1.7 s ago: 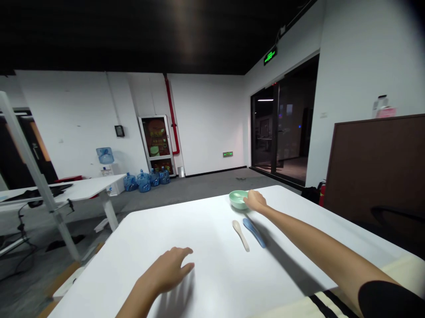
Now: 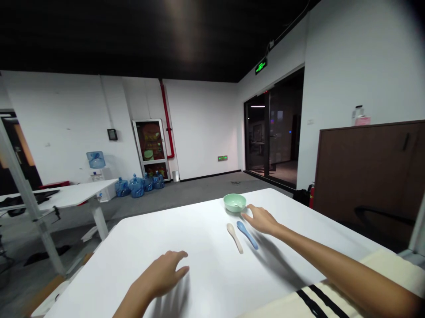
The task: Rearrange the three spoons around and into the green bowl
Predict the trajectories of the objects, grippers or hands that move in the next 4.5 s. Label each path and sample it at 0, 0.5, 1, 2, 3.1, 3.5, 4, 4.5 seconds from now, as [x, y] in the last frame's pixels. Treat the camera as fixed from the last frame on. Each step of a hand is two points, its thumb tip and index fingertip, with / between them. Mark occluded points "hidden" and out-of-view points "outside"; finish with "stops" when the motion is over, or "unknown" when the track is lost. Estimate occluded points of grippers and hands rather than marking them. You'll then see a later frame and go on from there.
pale green spoon: [238, 208] [238, 208] [238, 208] [235, 203] hidden [221, 235] stops
right hand: [243, 213]/[246, 208] [244, 221]/[246, 216] [239, 204]/[242, 201] [236, 205]/[239, 203] unknown

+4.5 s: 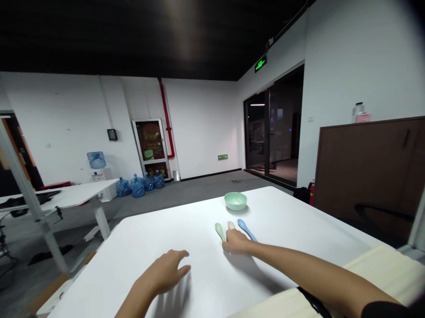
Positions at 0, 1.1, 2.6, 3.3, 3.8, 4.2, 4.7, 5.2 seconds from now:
beige spoon: [233, 230] [234, 231] [239, 199] [240, 201] [241, 202] [238, 201] stops
right hand: [225, 244]/[229, 246] [238, 241]/[235, 233] [243, 201]/[247, 203] [244, 203]/[248, 205] [243, 204]/[247, 206] [240, 202]/[244, 204] stops

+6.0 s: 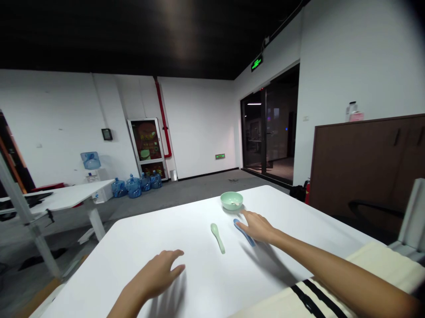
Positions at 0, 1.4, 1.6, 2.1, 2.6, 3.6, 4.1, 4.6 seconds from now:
right hand: [238, 222]/[240, 216] [240, 225]/[242, 218] [240, 225]/[242, 219] [240, 229]/[241, 223] [236, 216]/[237, 213] [231, 195]/[236, 197] [233, 201]/[235, 199] [232, 202]/[235, 199]

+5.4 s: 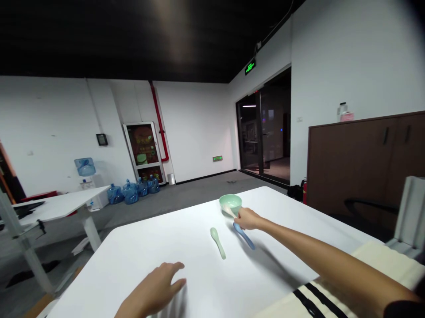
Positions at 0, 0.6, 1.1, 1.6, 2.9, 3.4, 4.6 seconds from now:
beige spoon: [232, 214] [232, 231] [233, 233] [233, 235] [235, 238] stops
right hand: [237, 222]/[242, 228] [239, 240]/[243, 245] [239, 242]/[243, 246] [240, 242]/[244, 248] [235, 235]/[241, 237] [234, 220]/[239, 222] [242, 224]/[245, 222]

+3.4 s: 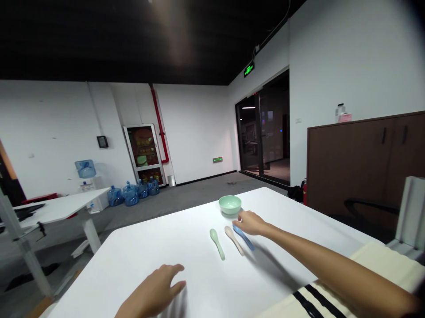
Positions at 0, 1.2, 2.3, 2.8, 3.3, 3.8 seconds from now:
right hand: [234, 221]/[239, 223] [242, 226]/[245, 223] stops

